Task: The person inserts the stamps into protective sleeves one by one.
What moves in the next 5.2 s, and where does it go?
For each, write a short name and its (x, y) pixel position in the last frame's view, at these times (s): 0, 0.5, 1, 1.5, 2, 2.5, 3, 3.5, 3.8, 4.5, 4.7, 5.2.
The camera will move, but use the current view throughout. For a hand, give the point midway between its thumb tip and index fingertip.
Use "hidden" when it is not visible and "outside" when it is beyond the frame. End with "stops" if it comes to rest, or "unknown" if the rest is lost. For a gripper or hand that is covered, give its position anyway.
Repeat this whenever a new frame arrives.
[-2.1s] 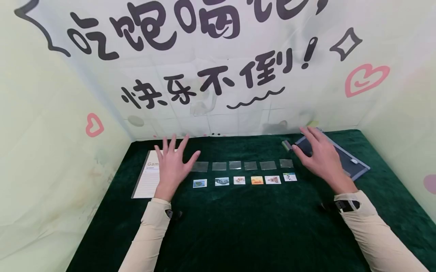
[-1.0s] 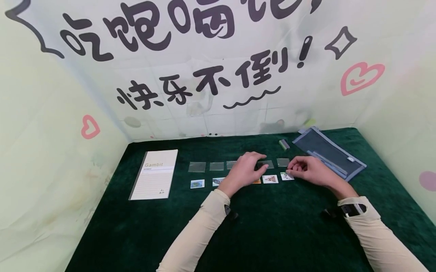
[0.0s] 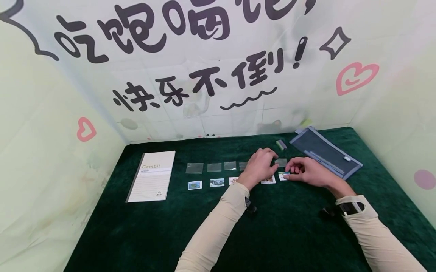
panda stamp: (284, 176) (284, 177) (283, 175) (281, 174) (262, 166) (242, 179) stops
clear plastic stamp sleeve: (281, 162) (280, 164) (279, 163) (271, 163) (245, 167) (234, 180) stops
left hand: (280, 162) (280, 162) (280, 162) (274, 161) (245, 168) (231, 179) stops
right hand: (287, 175) (287, 175) (287, 173) (285, 172) (267, 166) (245, 178) (248, 177) (249, 178) stops

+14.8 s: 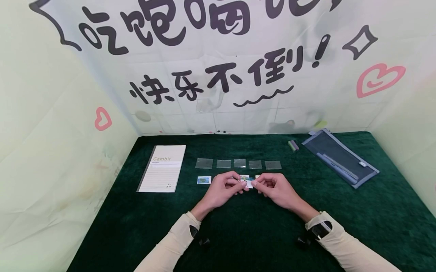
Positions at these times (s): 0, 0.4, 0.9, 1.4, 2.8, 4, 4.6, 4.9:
panda stamp: (248, 184) (248, 185) (249, 185) (271, 174) (295, 178) hidden hidden hidden
clear plastic stamp sleeve: (245, 184) (246, 185) (249, 184) (270, 173) (294, 177) hidden hidden hidden
white stamp with reddish-brown picture: hidden hidden hidden (278, 181) hidden (277, 178) (278, 173) (267, 177)
clear plastic stamp sleeve: (272, 165) (272, 165) (272, 165) (272, 165) (272, 165) (272, 165) (271, 165) (259, 171)
left hand: (246, 184) (246, 185) (248, 184) (269, 172) (291, 170) (273, 164) (272, 164) (263, 169)
right hand: (255, 185) (254, 184) (256, 183) (275, 170) (296, 173) (281, 178) (282, 172) (273, 176)

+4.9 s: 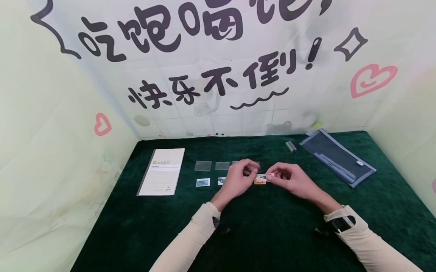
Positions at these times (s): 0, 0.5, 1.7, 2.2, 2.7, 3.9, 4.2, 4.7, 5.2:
white stamp with reddish-brown picture: (264, 178) (250, 181) (253, 178) (251, 182) (249, 184) (246, 184) (246, 186) stops
clear plastic stamp sleeve: (256, 172) (241, 184) (239, 182) (239, 182) (240, 184) (239, 184) (241, 186) stops
left hand: (260, 170) (242, 184) (240, 184) (240, 184) (240, 184) (241, 185) (242, 188) stops
right hand: (270, 176) (256, 182) (257, 180) (257, 185) (255, 187) (254, 185) (254, 188) stops

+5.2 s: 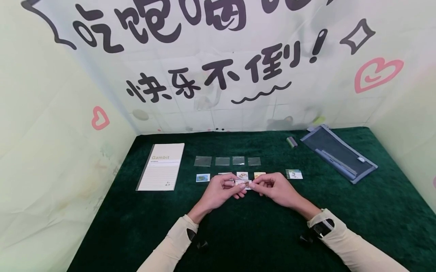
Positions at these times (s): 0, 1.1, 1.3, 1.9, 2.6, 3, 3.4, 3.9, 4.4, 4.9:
white stamp with reddish-brown picture: (244, 184) (244, 186) (244, 186) (253, 184) (276, 170) (277, 172) (275, 172) stops
clear plastic stamp sleeve: (242, 184) (242, 186) (243, 186) (253, 184) (276, 170) (276, 172) (274, 172) stops
left hand: (245, 186) (246, 186) (246, 187) (253, 183) (274, 168) (275, 169) (273, 170) (271, 170) (260, 161) (256, 156)
right hand: (253, 186) (253, 188) (252, 188) (261, 184) (280, 168) (280, 170) (279, 171) (278, 171) (268, 174) (262, 177)

